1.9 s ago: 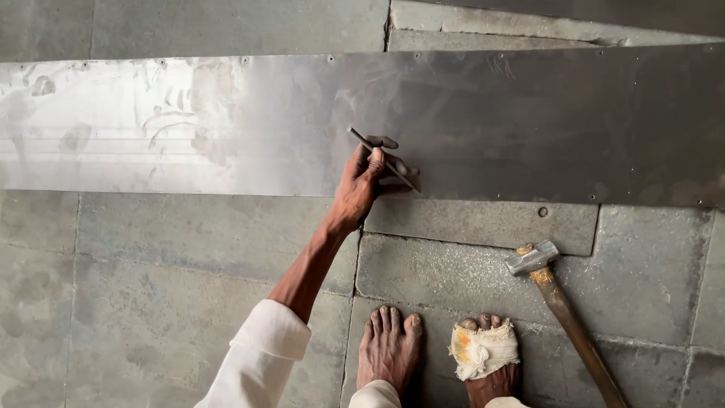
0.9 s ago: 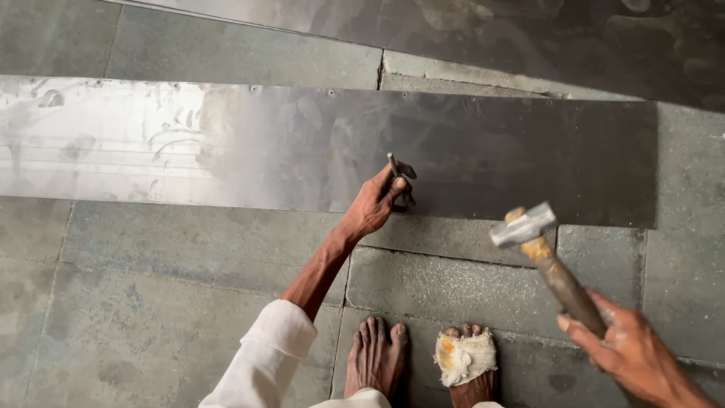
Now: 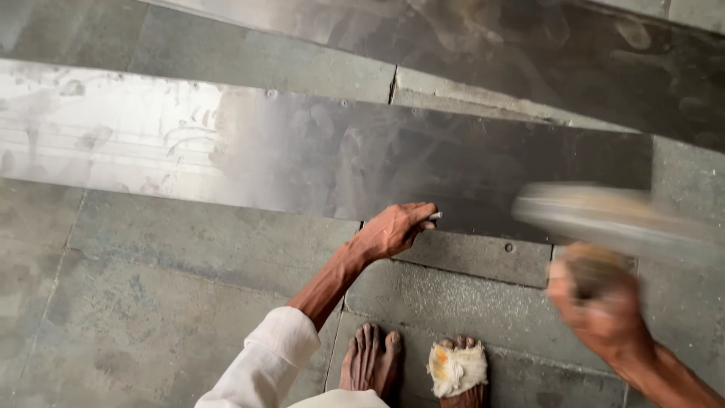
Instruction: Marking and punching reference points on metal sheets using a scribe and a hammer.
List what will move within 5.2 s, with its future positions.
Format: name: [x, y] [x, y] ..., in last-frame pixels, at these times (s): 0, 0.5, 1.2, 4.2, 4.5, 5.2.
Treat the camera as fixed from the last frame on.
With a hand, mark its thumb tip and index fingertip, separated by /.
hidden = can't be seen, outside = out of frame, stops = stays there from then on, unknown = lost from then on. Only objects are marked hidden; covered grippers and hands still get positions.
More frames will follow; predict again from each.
small sledge hammer with wooden handle: [600, 255] [501, 260] [512, 249] [554, 272] [554, 272] [546, 279]
thin pointed steel scribe punch: [427, 219] [422, 227] [395, 131] [327, 179] [396, 159] [434, 185]
long steel sheet with punched edge holes: [179, 139] [179, 139] [173, 148] hidden [285, 118] [285, 118]
left hand: [430, 224]/[422, 219] [423, 227]/[421, 216] [403, 138]/[393, 138] [336, 171]/[337, 175] [396, 155]/[405, 159] [428, 187]/[430, 186]
right hand: [564, 310]/[567, 298] [525, 307]/[534, 274] [522, 301]/[525, 260] unknown

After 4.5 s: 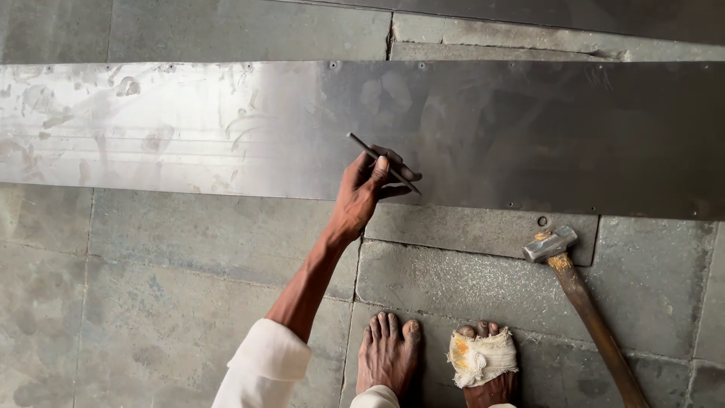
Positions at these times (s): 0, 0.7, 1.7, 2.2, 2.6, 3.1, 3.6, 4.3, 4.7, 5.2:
small sledge hammer with wooden handle: [578, 295] [568, 296] [535, 299] [541, 272] [529, 267] [514, 243] [493, 228] [460, 213] [556, 348] [556, 348]
thin pointed steel scribe punch: [384, 163] [432, 189] [433, 183] [441, 130] [373, 191] [336, 200] [345, 234] [352, 236] [237, 245] [267, 262]
long steel sheet with punched edge holes: [244, 129] [244, 129] [244, 129] [244, 129] [246, 146] [236, 117] [236, 117] [236, 117] [236, 117] [280, 139]
left hand: [383, 161]/[395, 161] [425, 192]/[427, 190] [435, 196]/[428, 195] [439, 141]/[427, 145] [391, 222]/[388, 193] [377, 205]/[348, 205] [385, 236]/[362, 192] [382, 228]/[359, 203] [213, 216]/[230, 218] [261, 228]/[278, 226]

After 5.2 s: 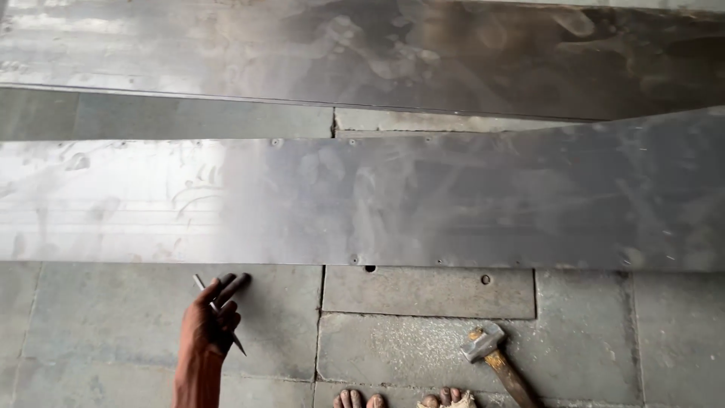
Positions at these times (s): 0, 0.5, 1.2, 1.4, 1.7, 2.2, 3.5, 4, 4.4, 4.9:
small sledge hammer with wooden handle: [510, 379] [510, 379] [510, 379] [491, 371] [502, 371] [480, 372] [480, 372] [572, 281] [564, 229] [452, 299]
thin pointed steel scribe punch: [220, 314] [288, 296] [302, 284] [302, 287] [308, 256] [289, 183] [349, 245] [350, 237] [369, 265] [374, 274]
long steel sheet with punched edge holes: [231, 193] [267, 207] [282, 197] [282, 201] [269, 211] stops
left hand: [213, 280]/[231, 276] [281, 259]/[290, 269] [307, 255]/[315, 265] [309, 257]/[315, 266] [315, 249]/[317, 246] [299, 182]/[307, 174] [352, 246]/[357, 242] [360, 248]/[362, 249] [360, 267]/[366, 257] [368, 288]/[371, 280]

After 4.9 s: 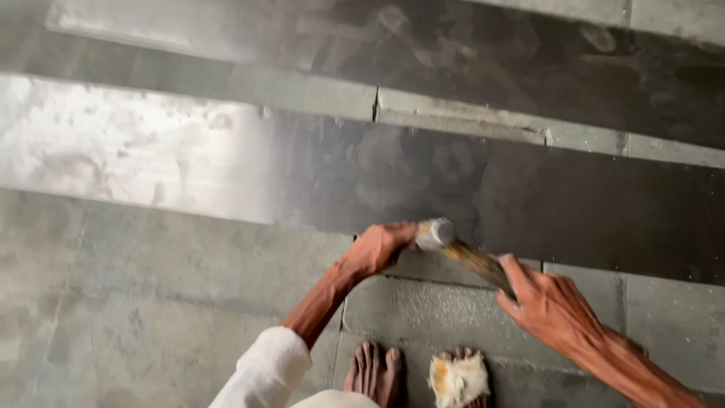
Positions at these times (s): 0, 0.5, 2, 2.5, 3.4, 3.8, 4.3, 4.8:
small sledge hammer with wooden handle: [478, 263] [572, 315] [461, 242] [480, 328] [480, 328] [480, 328] [489, 341] [593, 306]
thin pointed steel scribe punch: [410, 238] [422, 225] [251, 234] [223, 220] [299, 232] [302, 231] [376, 202] [414, 229]
long steel sheet with punched edge holes: [332, 175] [332, 175] [332, 175] [329, 156] [409, 163] [410, 166] [412, 172] [412, 172]
left hand: [403, 250]/[407, 242] [410, 224]/[414, 221] [261, 210]/[260, 215] [235, 193]/[236, 201] [312, 217]/[312, 223] [316, 216]/[316, 226] [384, 201]/[387, 209] [410, 231]/[409, 226]
right hand: [501, 298]/[508, 258] [556, 341]/[561, 319] [473, 265]/[479, 252] [514, 285]/[502, 298] [559, 246]/[558, 249] [565, 246]/[565, 249] [510, 382]/[522, 355] [581, 305]/[578, 291]

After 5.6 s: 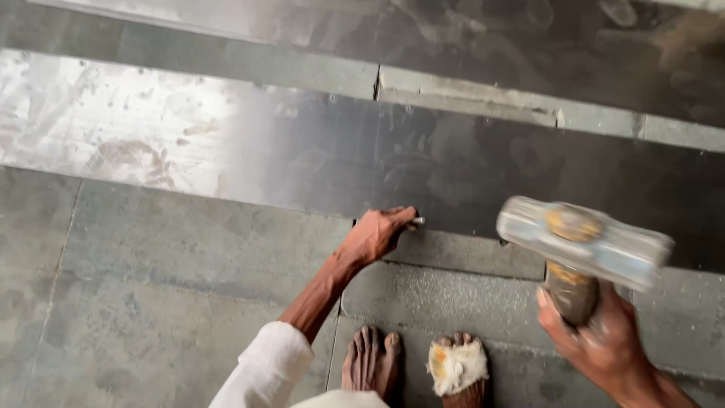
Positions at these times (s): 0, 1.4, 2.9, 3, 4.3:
small sledge hammer with wooden handle: [574, 281] [509, 245] [490, 315] [490, 313] [498, 316]
thin pointed steel scribe punch: [411, 222] [338, 185] [266, 186] [257, 188] [332, 243]
long steel sheet with punched edge holes: [404, 168] [404, 168] [415, 128] [415, 126] [483, 169]
left hand: [397, 233]/[408, 224] [364, 208]/[346, 185] [253, 161]/[259, 165] [250, 160]/[255, 164] [337, 212]/[339, 219]
right hand: [546, 307]/[564, 277] [527, 258]/[499, 263] [493, 349]/[511, 337] [494, 348]/[514, 336] [501, 352]/[522, 342]

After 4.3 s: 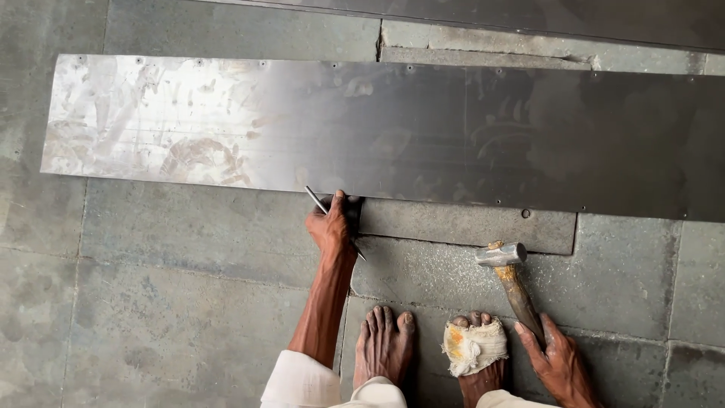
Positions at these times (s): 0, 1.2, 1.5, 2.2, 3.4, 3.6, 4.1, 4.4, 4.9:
small sledge hammer with wooden handle: [519, 298] [591, 264] [530, 224] [559, 289] [484, 159] [457, 162] [470, 181] [520, 260] [523, 277]
thin pointed steel scribe punch: [335, 223] [420, 197] [436, 194] [419, 227] [338, 162] [330, 159] [229, 158] [237, 175] [312, 178]
long steel sheet with punched edge holes: [500, 137] [504, 139] [504, 139] [504, 139] [504, 139] [504, 139] [504, 139] [486, 124] [512, 116]
left hand: [339, 190]/[342, 198] [408, 196]/[416, 194] [420, 204]/[437, 198] [417, 182]/[423, 182] [370, 162]/[349, 148] [368, 159]/[348, 156] [217, 141]/[227, 145] [226, 150]/[233, 156] [303, 144]/[310, 153]
right hand: [523, 332]/[546, 321] [599, 332]/[600, 296] [587, 293]/[577, 255] [579, 327]/[599, 307] [495, 210]/[500, 197] [476, 199]/[492, 189] [488, 210]/[503, 196] [531, 294]/[549, 284] [524, 310]/[546, 299]

